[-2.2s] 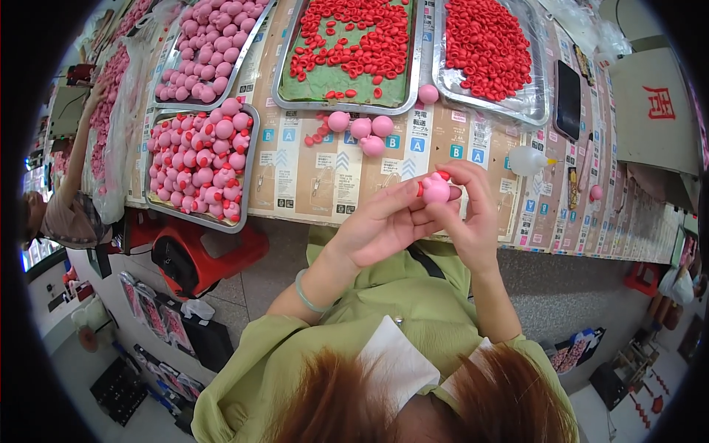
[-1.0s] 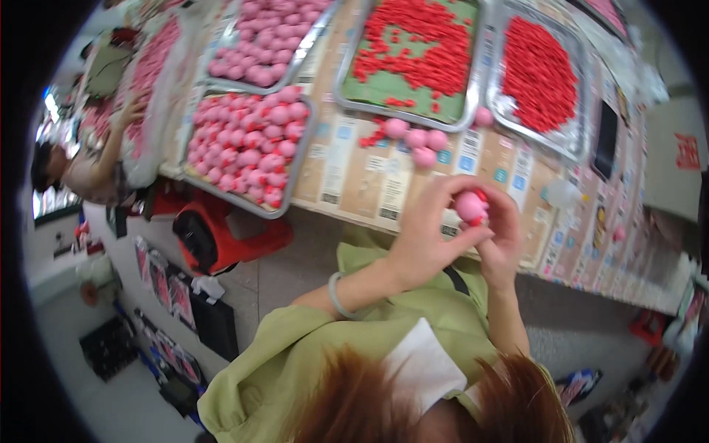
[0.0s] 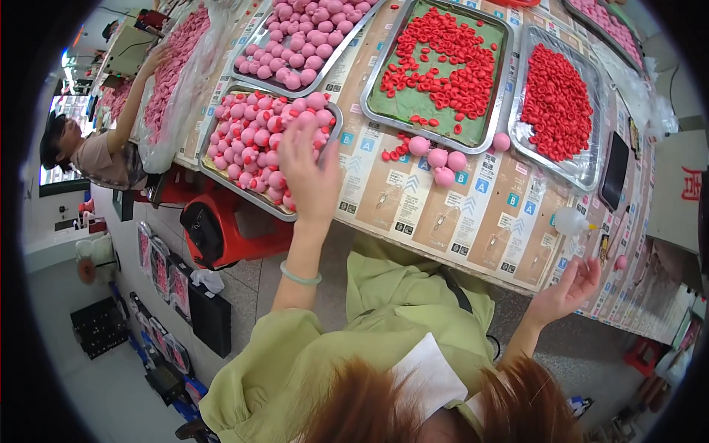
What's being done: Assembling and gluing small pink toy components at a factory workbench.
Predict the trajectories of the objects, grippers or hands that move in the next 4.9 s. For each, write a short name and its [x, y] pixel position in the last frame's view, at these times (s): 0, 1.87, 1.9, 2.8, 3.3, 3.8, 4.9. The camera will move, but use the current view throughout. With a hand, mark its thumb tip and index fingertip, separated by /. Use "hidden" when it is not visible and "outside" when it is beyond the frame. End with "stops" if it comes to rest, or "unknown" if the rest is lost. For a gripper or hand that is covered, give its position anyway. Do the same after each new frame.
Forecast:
pink round toy body: [501, 142] [501, 142] [501, 142] [501, 142] [501, 142] [501, 142] [495, 222]
white glue bottle with yellow nozzle: [571, 221] [538, 249] [538, 250] [523, 250] [568, 232] [577, 230] [577, 230]
small red toy foot: hidden [462, 204] [462, 204] [448, 196] [441, 192] [435, 187] [482, 215]
left hand: [337, 141]/[325, 122] [443, 203]/[455, 190] [443, 203]/[455, 190] unknown
right hand: [573, 263]/[593, 256] [523, 261]/[554, 240] [521, 262]/[554, 240] [503, 259]/[537, 245] [562, 241]/[578, 234] [544, 223]/[567, 213] [485, 239]/[497, 210]

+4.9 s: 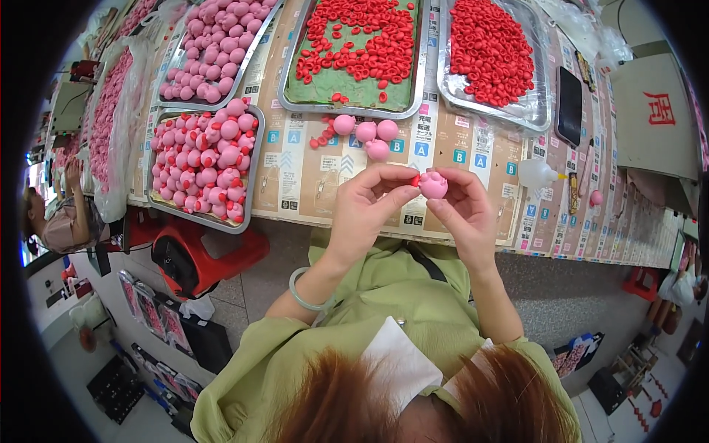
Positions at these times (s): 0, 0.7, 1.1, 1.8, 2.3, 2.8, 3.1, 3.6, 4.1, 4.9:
pink round toy body: [433, 185] [452, 202] [448, 212] [450, 171] [453, 153] stops
white glue bottle with yellow nozzle: [537, 174] [537, 174] [537, 174] [537, 174] [537, 174] [537, 181] [488, 198] [474, 208] [468, 208] [530, 171]
small red toy foot: [417, 181] [437, 202] [433, 219] [442, 164] [442, 150] stops
small red toy foot: hidden hidden hidden hidden [305, 140] [369, 168] [397, 171] [396, 173] [395, 173] [378, 163]
left hand: [413, 191]/[413, 172] [431, 212]/[430, 171] [429, 226]/[445, 188] [340, 157]/[338, 143] [303, 147]/[304, 137] [355, 171]/[367, 157] [381, 172]/[392, 160] [381, 173]/[396, 162] [380, 174]/[393, 162] [369, 170]/[377, 149]
right hand: [432, 205]/[438, 171] [441, 220]/[465, 198] [438, 221]/[455, 210] [447, 182]/[455, 162] [532, 186]/[572, 185] [532, 176]/[543, 161] [484, 217]/[492, 182] [459, 227]/[490, 199] [450, 226]/[484, 198] [525, 175]/[545, 167]

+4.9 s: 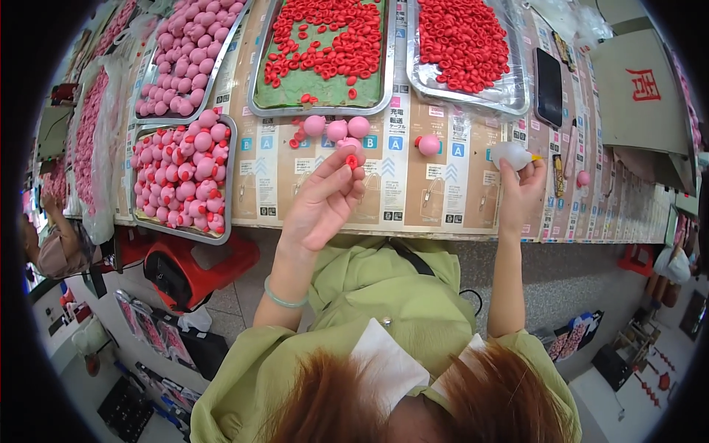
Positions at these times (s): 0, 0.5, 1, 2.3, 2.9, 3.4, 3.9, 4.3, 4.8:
pink round toy body: [429, 145] [432, 146] [414, 181] [415, 200] [419, 206] [426, 199] [416, 201] [409, 198] [407, 205]
small red toy foot: [418, 142] [422, 141] [421, 166] [416, 181] [421, 182] [425, 183] [433, 211] [429, 201] [424, 201]
small red toy foot: [351, 162] [363, 168] [396, 174] [402, 203] [405, 211] [419, 214] [419, 182] [408, 180] [404, 188]
left hand: [342, 170]/[350, 147] [355, 177]/[362, 158] [390, 187]/[392, 165] [394, 198]/[430, 190] [394, 200]/[429, 198] [414, 213]/[425, 176] [413, 223]/[404, 180] [410, 218]/[403, 167] [417, 227]/[403, 179]
right hand: [507, 161]/[528, 151] [425, 156]/[430, 132] [421, 191]/[421, 151] [411, 216]/[420, 177] [408, 224]/[417, 185] [421, 213]/[431, 171] [413, 229]/[412, 171] [432, 216]/[439, 186] [432, 208]/[430, 193]

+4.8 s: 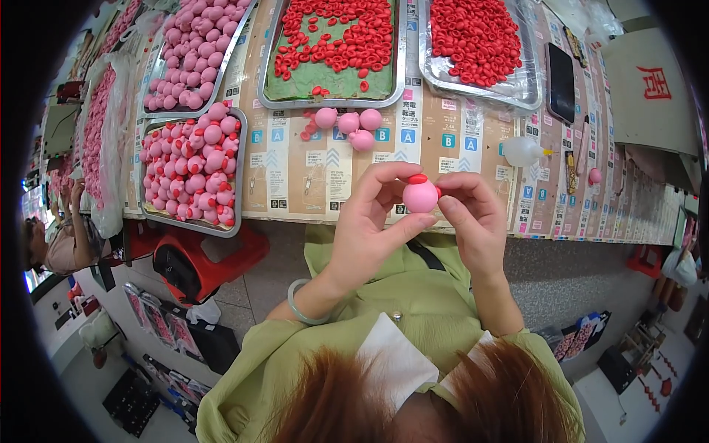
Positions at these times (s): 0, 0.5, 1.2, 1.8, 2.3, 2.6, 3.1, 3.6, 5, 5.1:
pink round toy body: [420, 196] [423, 198] [156, 190] hidden hidden hidden hidden hidden hidden hidden
white glue bottle with yellow nozzle: [522, 152] [522, 152] [522, 152] [522, 152] [523, 149] [524, 164] [482, 185] [493, 196] [479, 200] [510, 184]
small red toy foot: hidden hidden hidden hidden hidden [309, 72] [384, 161] [388, 165] [388, 172] [375, 166]
left hand: [429, 219]/[416, 171] [430, 215]/[418, 172] [160, 192]/[147, 187] [283, 133]/[282, 123] [318, 87]/[320, 83] [307, 79]/[314, 69] [373, 162]/[380, 139] [377, 169]/[387, 150] [369, 172]/[385, 160] [357, 169]/[373, 154]
right hand: [444, 200]/[443, 185] [442, 190]/[422, 173] [470, 170]/[460, 156] [551, 187]/[577, 180] [518, 157]/[528, 145] [522, 171]/[530, 155] [483, 201]/[482, 165] [479, 217]/[508, 183] [463, 215]/[499, 187] [494, 198]/[521, 175]

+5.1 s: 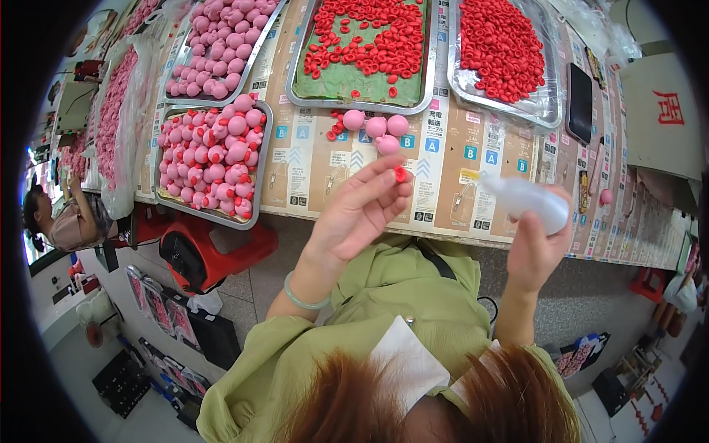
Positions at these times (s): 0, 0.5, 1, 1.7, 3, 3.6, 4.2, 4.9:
pink round toy body: [388, 145] [388, 145] [402, 152] [440, 167] [395, 245] [440, 197] [443, 189] [444, 194]
white glue bottle with yellow nozzle: [528, 202] [536, 167] stops
small red toy foot: [400, 174] [341, 161] [354, 173] hidden hidden hidden hidden hidden
left hand: [383, 175]/[399, 162] [332, 169]/[338, 149] [346, 181]/[352, 162] [417, 173]/[422, 161] [402, 251]/[397, 245] [427, 198]/[439, 194] [427, 183]/[448, 191] [435, 188]/[450, 192]
right hand: [512, 214]/[539, 193] [533, 174]/[563, 167] [406, 160]/[408, 136] [437, 176]/[438, 150] [408, 267]/[402, 230] [440, 208]/[444, 179] [443, 199]/[448, 168] [441, 207]/[448, 172]

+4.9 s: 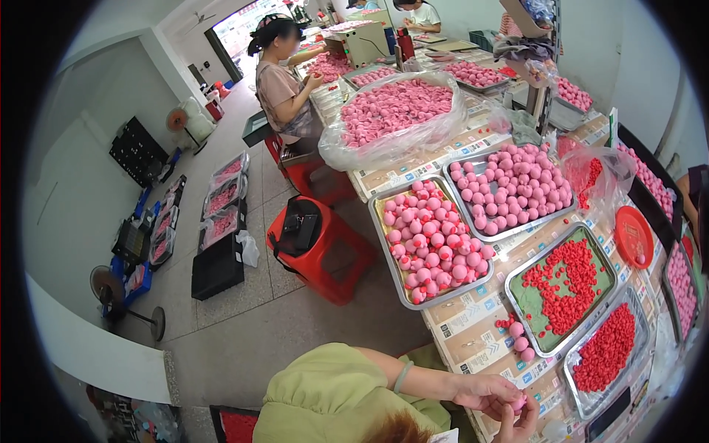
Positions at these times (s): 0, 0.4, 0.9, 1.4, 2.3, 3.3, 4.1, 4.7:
pink round toy body: [517, 402] [520, 390] [526, 404] [524, 407] [518, 410] [528, 397] [534, 394] [540, 395]
small red toy foot: hidden hidden hidden hidden hidden [502, 407] [527, 403] [529, 401]
left hand: [521, 396]/[521, 404] [523, 386]/[525, 398] [528, 397]/[531, 410] [528, 397]/[523, 410] [525, 401]/[525, 410] [509, 413]/[533, 389] [494, 321]/[495, 313] [510, 349]/[516, 342]
right hand: [509, 407]/[526, 394] [516, 397]/[532, 382] [515, 421]/[526, 412] [520, 411]/[531, 398] [511, 411]/[526, 405] [512, 412]/[537, 399] [532, 405]/[550, 400] [549, 431]/[562, 430]

